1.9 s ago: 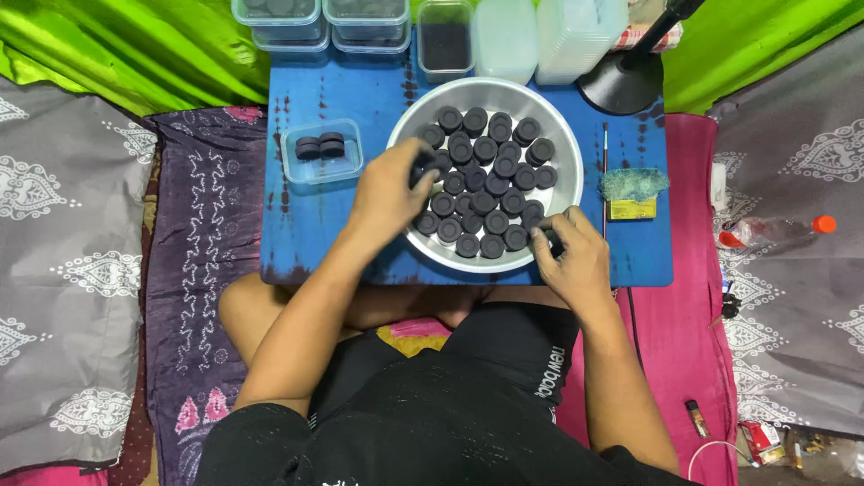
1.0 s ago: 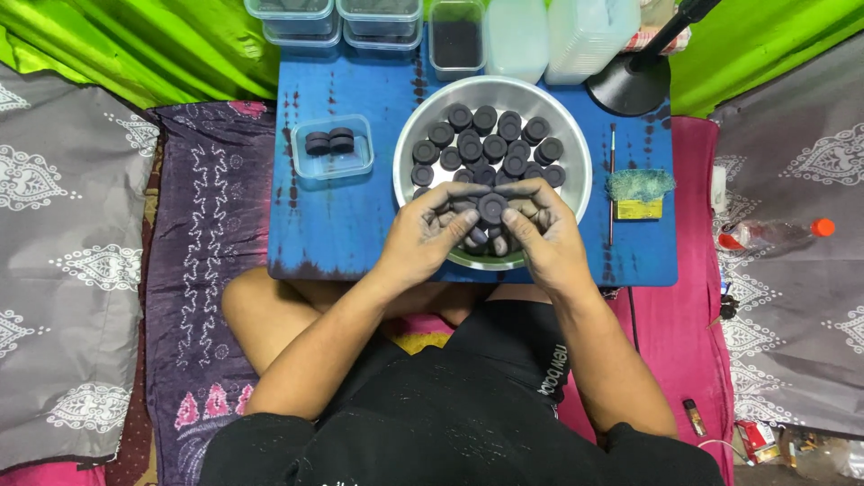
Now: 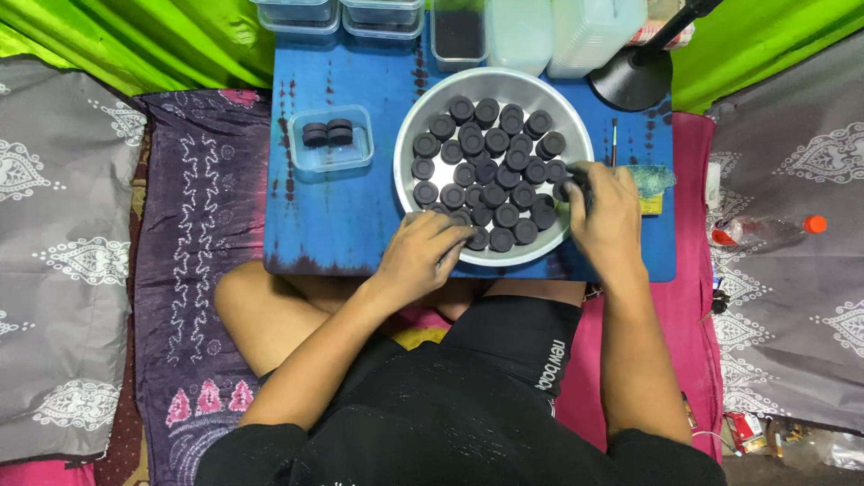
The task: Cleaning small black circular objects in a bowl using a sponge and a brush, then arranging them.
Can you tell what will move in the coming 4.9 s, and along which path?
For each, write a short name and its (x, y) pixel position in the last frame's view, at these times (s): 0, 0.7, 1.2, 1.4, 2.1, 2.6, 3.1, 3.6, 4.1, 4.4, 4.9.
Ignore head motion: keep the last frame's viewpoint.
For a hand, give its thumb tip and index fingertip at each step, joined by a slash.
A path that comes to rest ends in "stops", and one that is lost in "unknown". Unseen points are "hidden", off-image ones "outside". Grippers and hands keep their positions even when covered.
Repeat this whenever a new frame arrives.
black round disc: hidden hidden hidden hidden hidden hidden hidden hidden (455, 148) (468, 181) (452, 149)
left hand: (463, 240)/(471, 237) (430, 233)/(449, 230) (402, 200)/(426, 203) (437, 188)/(446, 181) (471, 238)/(481, 216) (454, 209)/(458, 189) (452, 182)/(448, 161) (465, 179)/(460, 148) (464, 157)/(459, 129) (458, 175)/(459, 157) (459, 162)/(459, 143)
right hand: (570, 187)/(575, 171) (597, 277)/(598, 276) (584, 249)/(573, 247) (591, 207)/(578, 204) (576, 242)/(566, 238) (558, 231)/(544, 231) (548, 234)/(536, 234) (547, 236)/(534, 236) stops

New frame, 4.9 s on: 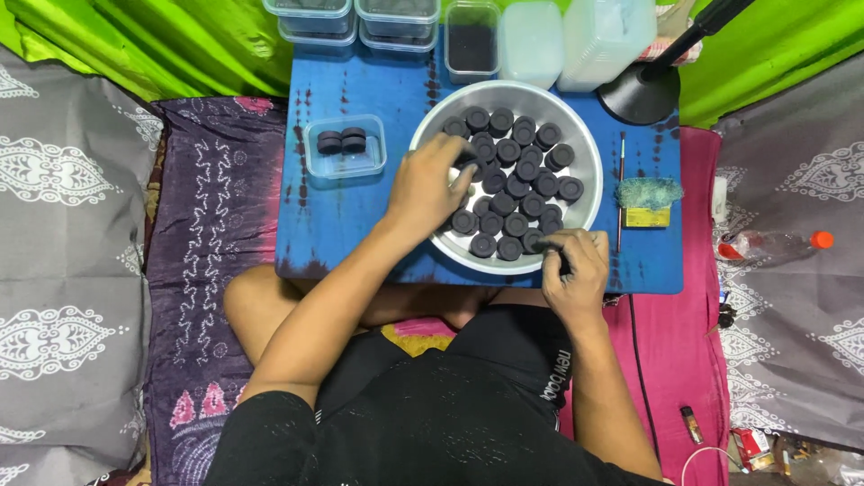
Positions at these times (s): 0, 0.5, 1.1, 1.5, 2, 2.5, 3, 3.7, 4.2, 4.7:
black round disc: (477, 119) (477, 119) (473, 121) (470, 123) (485, 188) (537, 133) (525, 107) (525, 133) stops
left hand: (470, 172)/(471, 153) (470, 178)/(466, 165) (469, 120)/(480, 112) (476, 138)/(477, 120) (487, 207)/(486, 158) (534, 148)/(541, 99) (523, 121)/(516, 101) (521, 135)/(518, 120) (520, 124)/(515, 116) (522, 119)/(515, 125)
right hand: (551, 244)/(538, 245) (550, 244)/(539, 246) (557, 246)/(542, 243) (551, 242)/(538, 243) (550, 244)/(536, 247) (551, 134)/(543, 123) (534, 113)/(538, 104) (545, 110)/(533, 126) (541, 108)/(530, 115) (531, 114)/(526, 116)

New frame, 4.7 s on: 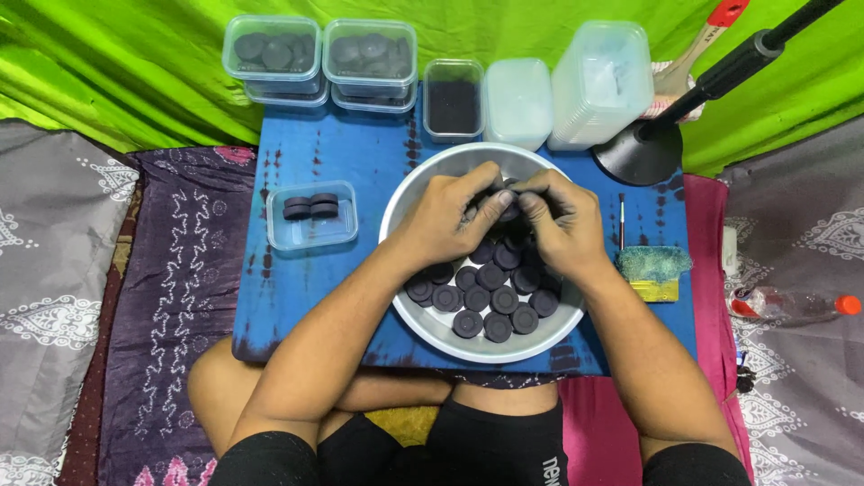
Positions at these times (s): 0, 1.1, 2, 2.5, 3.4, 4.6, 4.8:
black round disc: (506, 204) (506, 198) (502, 194) (503, 191) (511, 193) (504, 187) (508, 186)
left hand: (507, 196)/(500, 201) (505, 189)/(499, 195) (498, 175)/(502, 168) (498, 178)/(501, 171) (509, 202)/(526, 162) (498, 181)/(496, 175) (501, 189)/(498, 181)
right hand: (518, 188)/(513, 188) (524, 189)/(511, 207) (497, 217)/(509, 207) (498, 206)/(511, 202) (516, 184)/(512, 199) (519, 188)/(521, 169) (514, 186)/(513, 170)

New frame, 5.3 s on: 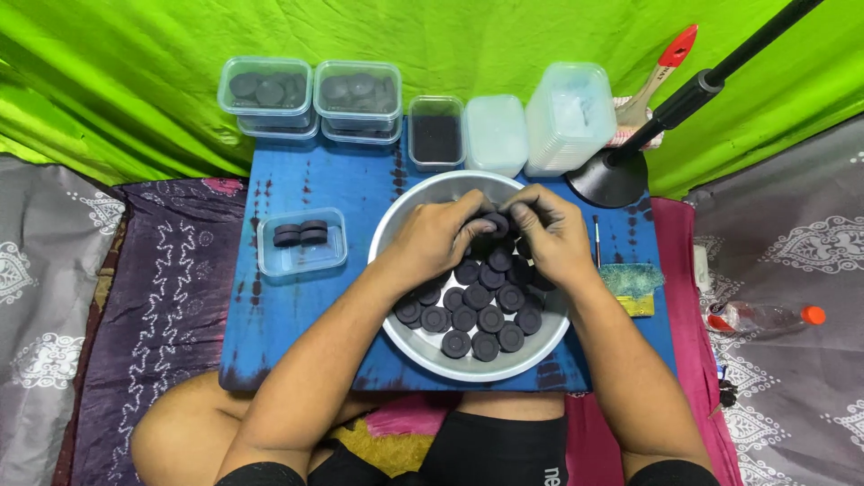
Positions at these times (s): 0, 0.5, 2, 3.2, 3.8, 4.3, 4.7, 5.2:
thin long-handled paintbrush: (597, 247) (597, 247) (597, 247) (611, 204) (590, 220) (584, 219) stops
black round disc: (495, 224) (495, 217) (476, 193) (473, 192) (478, 200) stops
left hand: (490, 222)/(484, 213) (475, 198)/(475, 217) (478, 206)/(479, 169) (473, 202)/(482, 168) (479, 209)/(493, 177) stops
right hand: (514, 198)/(504, 202) (504, 208)/(503, 198) (584, 245)/(598, 236) (549, 202)/(544, 197) (527, 208)/(522, 207) (532, 203)/(523, 203) (531, 209)/(525, 210) (531, 212)/(518, 209)

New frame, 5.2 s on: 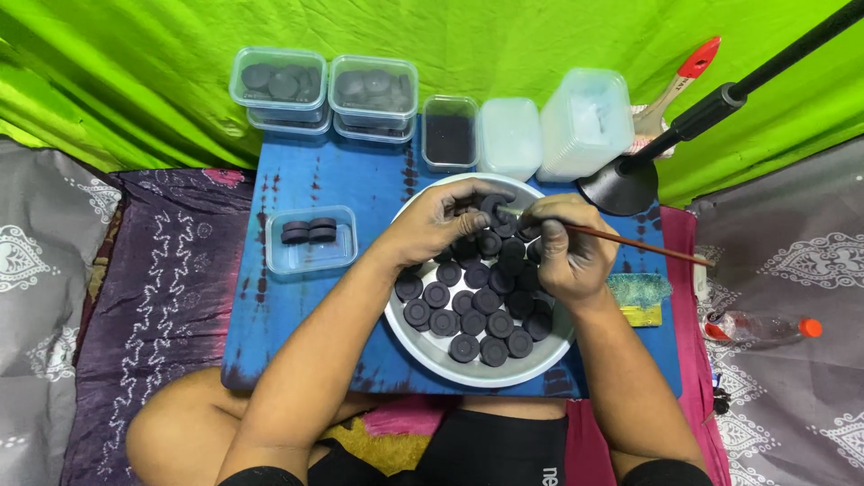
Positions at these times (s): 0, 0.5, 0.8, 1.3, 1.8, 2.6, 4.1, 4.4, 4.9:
thin long-handled paintbrush: (610, 236) (614, 226) (613, 227) (615, 230) (606, 233) (608, 248) (601, 253) (604, 252) (618, 237)

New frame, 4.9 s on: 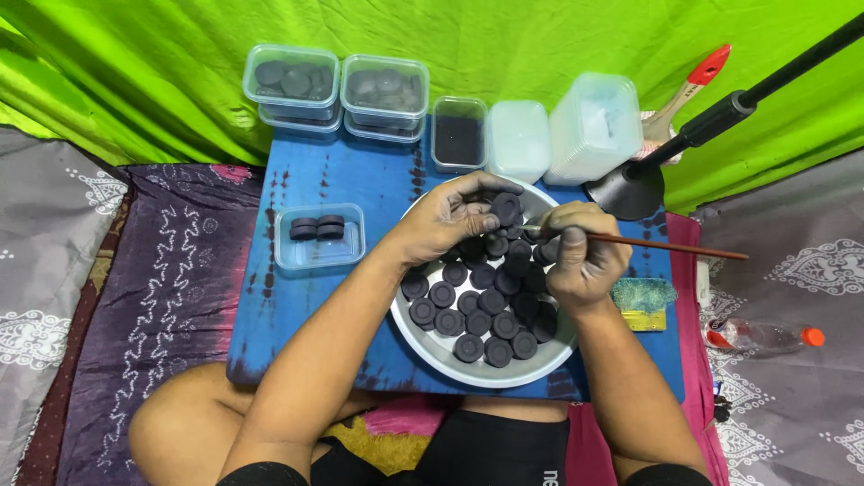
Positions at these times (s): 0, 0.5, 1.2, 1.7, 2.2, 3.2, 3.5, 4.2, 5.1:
thin long-handled paintbrush: (626, 242) (628, 237) (627, 238) (623, 245) (617, 249) (628, 246) (623, 247) (639, 254) (598, 296)
black round disc: (506, 208) (508, 213) (506, 210) (506, 212) (503, 211) (501, 211) (502, 207) (503, 207) (420, 276)
left hand: (498, 219)/(513, 186) (502, 220)/(519, 191) (499, 211)/(520, 188) (499, 207)/(519, 188) (496, 203)/(519, 192) (494, 198)/(518, 190) (494, 198)/(517, 186) (494, 201)/(514, 186) (407, 276)/(431, 247)
right hand: (576, 227)/(554, 228) (574, 226)/(551, 226) (573, 221)/(554, 225) (574, 226)/(555, 222) (565, 229)/(545, 226) (575, 227)/(557, 225) (574, 230)/(553, 226) (596, 220)/(584, 208) (602, 291)/(601, 273)

